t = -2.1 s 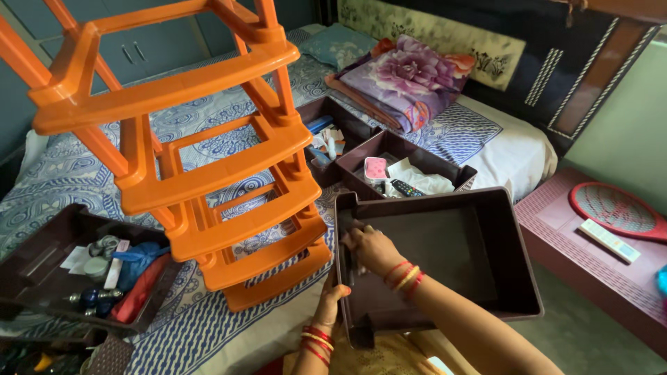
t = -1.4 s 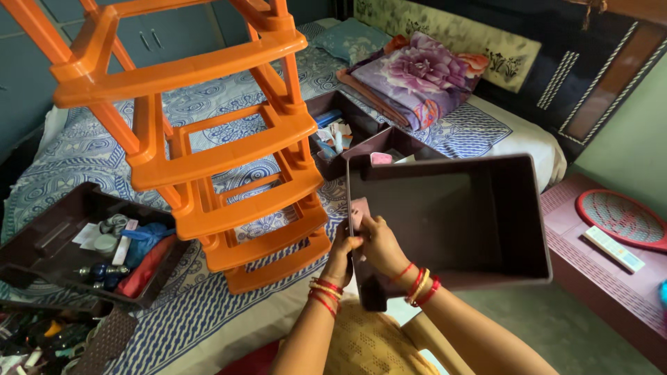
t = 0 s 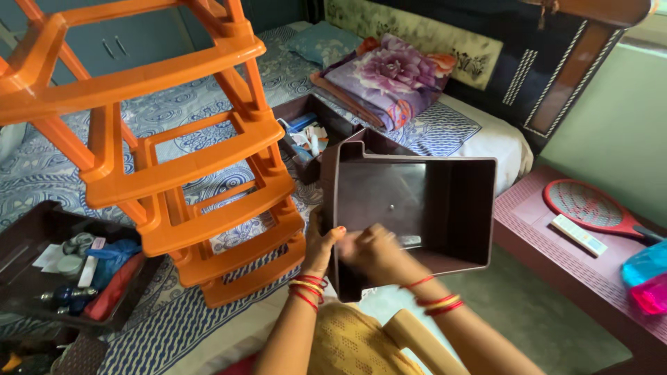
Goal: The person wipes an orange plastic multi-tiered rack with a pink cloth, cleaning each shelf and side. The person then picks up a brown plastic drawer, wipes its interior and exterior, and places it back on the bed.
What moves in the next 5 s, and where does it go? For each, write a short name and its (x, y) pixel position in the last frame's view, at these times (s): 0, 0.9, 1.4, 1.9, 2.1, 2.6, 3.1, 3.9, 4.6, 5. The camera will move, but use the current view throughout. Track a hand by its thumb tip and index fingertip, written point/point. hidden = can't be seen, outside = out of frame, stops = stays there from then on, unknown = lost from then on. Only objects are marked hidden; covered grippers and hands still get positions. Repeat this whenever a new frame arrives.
empty brown plastic drawer: (410, 217) (406, 229) (400, 226) (395, 226) (409, 230) (406, 239) (401, 241) (380, 212) (401, 171) (397, 202)
pink cloth: (350, 248) (348, 267) (443, 209) (354, 227) (431, 187) (364, 202) (389, 186) (474, 192) (428, 238) (395, 256)
left hand: (340, 227)/(330, 204) (339, 240)/(331, 221) (332, 241)/(325, 224) (330, 243)/(321, 225) (338, 244)/(332, 225) (330, 249)/(326, 235) (340, 250)/(331, 238) (335, 233)/(320, 214) (351, 213)/(361, 214) (333, 231)/(359, 238)
right hand: (356, 258)/(359, 256) (350, 282)/(344, 280) (438, 214)/(447, 224) (371, 237)/(360, 222) (425, 202)/(425, 189) (379, 212)/(371, 204) (404, 197)/(395, 179) (470, 205)/(468, 208) (433, 263)/(428, 252) (379, 294)/(398, 249)

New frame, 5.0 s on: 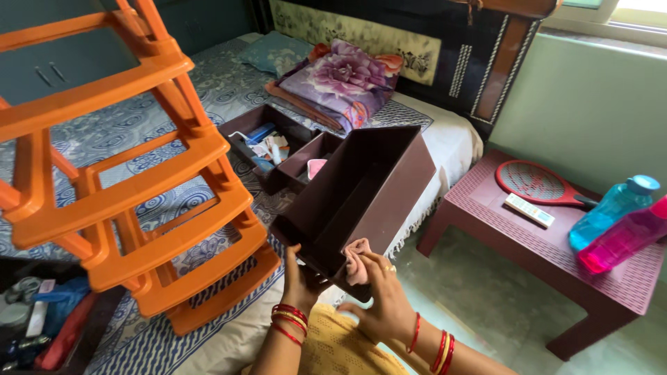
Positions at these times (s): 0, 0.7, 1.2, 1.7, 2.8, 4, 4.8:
empty brown plastic drawer: (356, 206) (377, 198) (365, 201) (347, 235) (308, 259) (290, 257) (299, 239)
pink cloth: (355, 260) (331, 267) (327, 244) (372, 152) (294, 208) (319, 174) (334, 166)
left hand: (296, 244)/(325, 247) (323, 230)/(322, 260) (286, 235)/(284, 265) (292, 256)/(284, 275) (263, 256)/(269, 261) (197, 240)/(224, 245) (291, 187)/(269, 211)
right hand: (344, 300)/(357, 253) (320, 287)/(331, 250) (342, 269)/(331, 240) (380, 167)/(369, 149) (312, 227)/(301, 208) (331, 188)/(326, 172) (344, 190)/(336, 168)

